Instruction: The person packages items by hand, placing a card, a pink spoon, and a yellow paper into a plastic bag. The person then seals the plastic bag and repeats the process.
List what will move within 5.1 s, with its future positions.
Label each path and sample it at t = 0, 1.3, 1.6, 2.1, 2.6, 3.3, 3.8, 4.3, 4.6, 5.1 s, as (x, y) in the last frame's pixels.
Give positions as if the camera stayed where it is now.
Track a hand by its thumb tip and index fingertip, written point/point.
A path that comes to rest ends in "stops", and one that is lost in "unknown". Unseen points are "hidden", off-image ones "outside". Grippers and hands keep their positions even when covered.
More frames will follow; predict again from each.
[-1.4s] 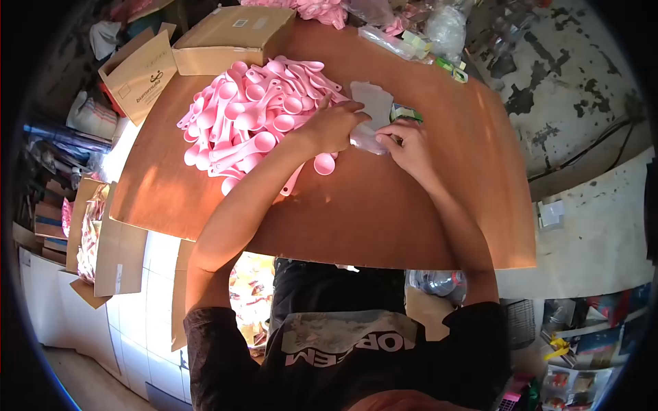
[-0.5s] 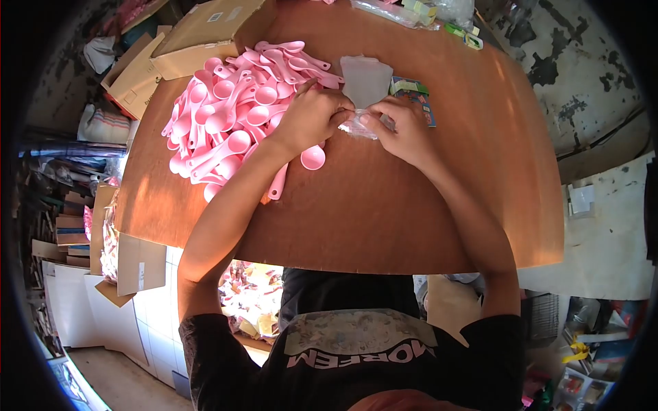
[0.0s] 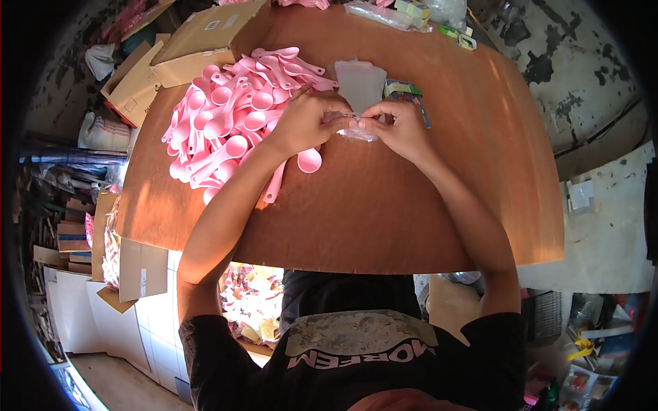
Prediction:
clear plastic bag: (357, 115) (362, 61) (369, 55) (392, 23) (360, 48) (376, 63) (385, 77) (384, 90) (337, 147) (295, 201)
blue printed card with yellow back: (412, 106) (397, 56) (400, 55) (408, 27) (374, 50) (377, 63) (369, 61) (364, 69) (312, 138) (263, 198)
left hand: (343, 123)/(348, 112) (374, 57)/(370, 24) (381, 64)/(369, 14) (404, 52)/(400, 73) (347, 29)/(367, 26) (377, 48)/(398, 47) (397, 76)/(407, 78) (256, 164)/(251, 107) (316, 171)/(332, 154) (278, 195)/(286, 171)
right hand: (361, 122)/(366, 119) (424, 45)/(422, 41) (431, 43)/(428, 39) (442, 42)/(442, 33) (406, 56)/(405, 50) (407, 78)/(410, 78) (396, 92)/(391, 88) (389, 93)/(380, 94) (349, 148)/(349, 148) (303, 197)/(307, 198)

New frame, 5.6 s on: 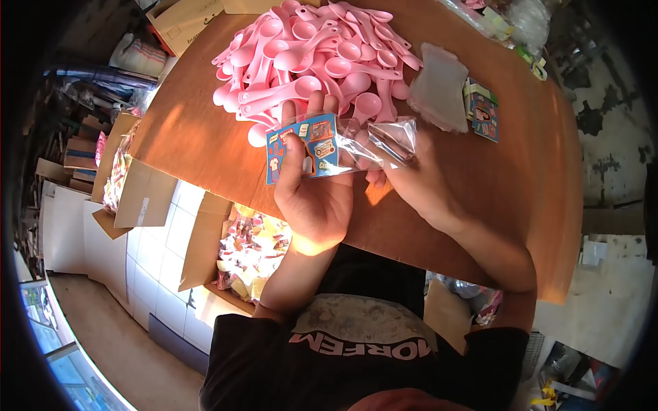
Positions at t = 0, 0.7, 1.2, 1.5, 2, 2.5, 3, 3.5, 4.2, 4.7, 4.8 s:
clear plastic bag: (355, 146) (313, 154) (344, 162) (342, 163) (325, 156) (349, 163) (366, 167) (449, 163) (494, 208) (486, 223) (493, 223)
blue printed card with yellow back: (302, 149) (263, 149) (286, 154) (283, 158) (282, 151) (303, 151) (323, 152) (406, 155) (463, 252) (466, 259) (466, 260)
pink plastic spoon: (362, 113) (369, 104) (432, 211) (442, 206) (412, 191) (407, 175) (408, 177) (467, 162) (498, 223) (488, 243) (490, 245)
left hand: (293, 138)/(294, 98) (230, 132)/(253, 107) (259, 137)/(281, 102) (257, 138)/(273, 109) (244, 132)/(279, 110) (267, 127)/(306, 107) (289, 125)/(326, 113) (316, 127)/(362, 117) (496, 179)/(501, 160) (482, 205)/(492, 179) (481, 207)/(494, 178)
right hand: (362, 139)/(357, 150) (390, 117)/(382, 109) (429, 207)/(401, 154) (444, 203)/(422, 142) (457, 221)/(465, 225) (455, 195)/(456, 201) (456, 202)/(452, 208) (516, 183)/(510, 168) (523, 190)/(515, 182) (513, 190)/(516, 181) (521, 190)/(523, 184)

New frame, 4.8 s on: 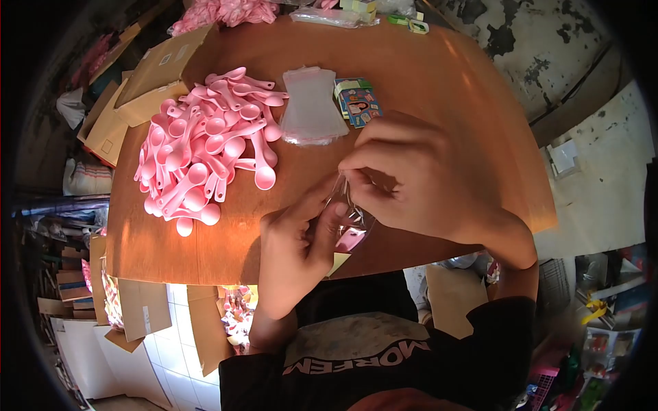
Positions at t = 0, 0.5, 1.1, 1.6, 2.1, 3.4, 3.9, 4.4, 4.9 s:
clear plastic bag: (352, 216) (331, 200) (349, 221) (301, 192) (310, 186) (289, 220) (283, 223) (274, 228) (238, 314)
blue printed card with yellow back: (338, 262) (321, 256) (332, 265) (302, 236) (309, 229) (287, 235) (282, 239) (278, 242) (239, 318)
pink plastic spoon: (351, 239) (333, 226) (347, 239) (310, 209) (319, 203) (294, 201) (292, 206) (288, 209) hidden
left hand: (339, 206)/(338, 173) (315, 196)/(312, 171) (337, 209)/(334, 180) (279, 190)/(274, 164) (292, 184)/(286, 167) (260, 212)/(259, 201) (254, 213)/(258, 203) (277, 232)/(252, 187) (241, 309)/(236, 298)
right hand: (362, 170)/(355, 164) (434, 98)/(429, 96) (353, 182)/(355, 175) (456, 90)/(454, 89) (427, 97)/(421, 90) (308, 198)/(296, 192) (317, 199)/(300, 200) (301, 231)/(290, 204) (424, 103)/(423, 99)

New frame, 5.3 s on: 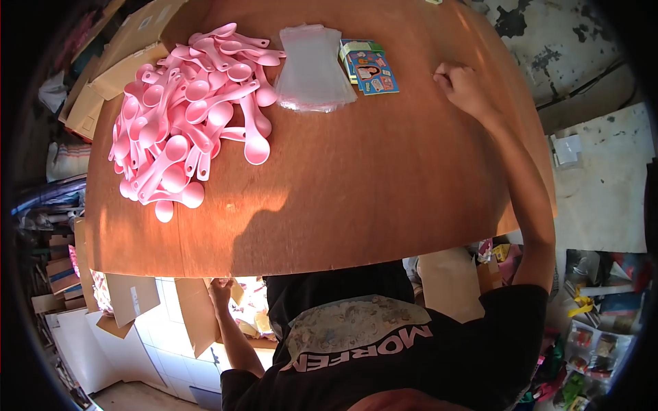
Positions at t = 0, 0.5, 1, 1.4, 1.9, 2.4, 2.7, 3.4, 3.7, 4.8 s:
clear plastic bag: (313, 69) (313, 69) (313, 69) (313, 69) (310, 68) (305, 58) (260, 28) (314, 92) (307, 108) (336, 161)
blue printed card with yellow back: (374, 73) (374, 73) (374, 73) (374, 73) (374, 73) (374, 73) (370, 72) (360, 45) (347, 80) (366, 173)
left hand: (230, 282)/(223, 279) (237, 286)/(224, 282) (187, 293)/(176, 297) (133, 310)/(123, 310) (260, 120)/(268, 104) (294, 59)/(300, 51) (259, 34)/(256, 19) (314, 113)/(317, 89) (300, 136)/(311, 118) (276, 202)/(312, 153)
right hand: (439, 76)/(440, 77) (435, 73)/(436, 74) (529, 80)/(538, 84) (493, 67)/(490, 61) (324, 86)/(325, 82) (353, 64)/(349, 54) (384, 93)/(376, 71) (442, 36)/(427, 32) (402, 68)/(395, 68) (410, 207)/(405, 189)

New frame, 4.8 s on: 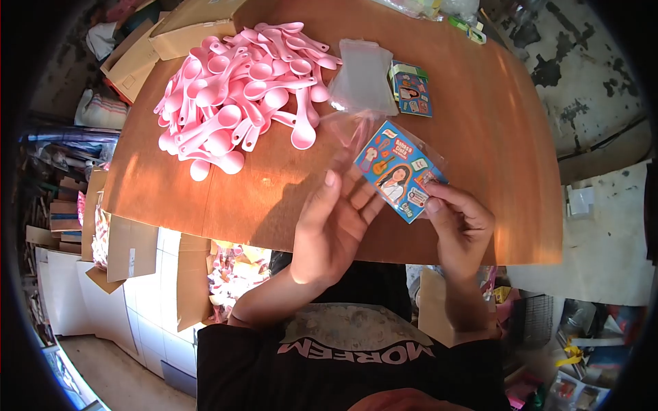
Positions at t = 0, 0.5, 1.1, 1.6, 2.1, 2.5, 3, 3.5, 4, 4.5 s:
clear plastic bag: (375, 156) (342, 178) (332, 162) (316, 173) (337, 177) (335, 181) (346, 185) (349, 191) (330, 192) (253, 194)
blue printed card with yellow back: (399, 172) (354, 185) (342, 170) (328, 181) (346, 185) (346, 181) (358, 188) (341, 181) (309, 176) (207, 181)
left hand: (326, 168)/(358, 143) (356, 178)/(286, 134) (349, 191)/(290, 158) (309, 175)/(306, 157) (329, 165)/(348, 145) (347, 172)/(356, 153) (337, 176)/(348, 150) (342, 183)/(353, 156) (315, 175)/(328, 143) (192, 175)/(202, 144)
right hand: (432, 204)/(430, 187) (389, 212)/(411, 176) (376, 205)/(388, 185) (369, 216)/(368, 198) (376, 205)/(367, 195) (375, 209)/(380, 196) (386, 205)/(394, 191) (366, 205)/(368, 198) (357, 198)/(372, 172) (320, 92)/(309, 79)

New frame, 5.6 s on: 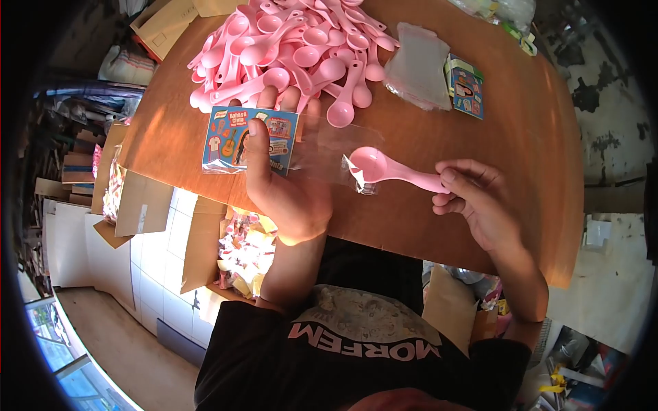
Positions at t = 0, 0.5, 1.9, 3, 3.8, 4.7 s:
clear plastic bag: (306, 152) (327, 146) (462, 143) (481, 157) (478, 140) (472, 122)
blue printed card with yellow back: (250, 141) (265, 136) (438, 173) (449, 185) (443, 161) (458, 150)
pink plastic spoon: (396, 172) (347, 150) (460, 141) (464, 175) (460, 144) (472, 126)
left hand: (244, 126)/(261, 90) (284, 123)/(298, 90) (467, 98)/(476, 98) (460, 139)/(491, 120) (466, 116)/(470, 93) (455, 147)/(457, 96)
right hand: (448, 170)/(437, 167) (416, 159)/(397, 144) (487, 112)/(480, 116) (510, 130)/(507, 121) (559, 129)/(561, 123) (500, 103)/(490, 91)

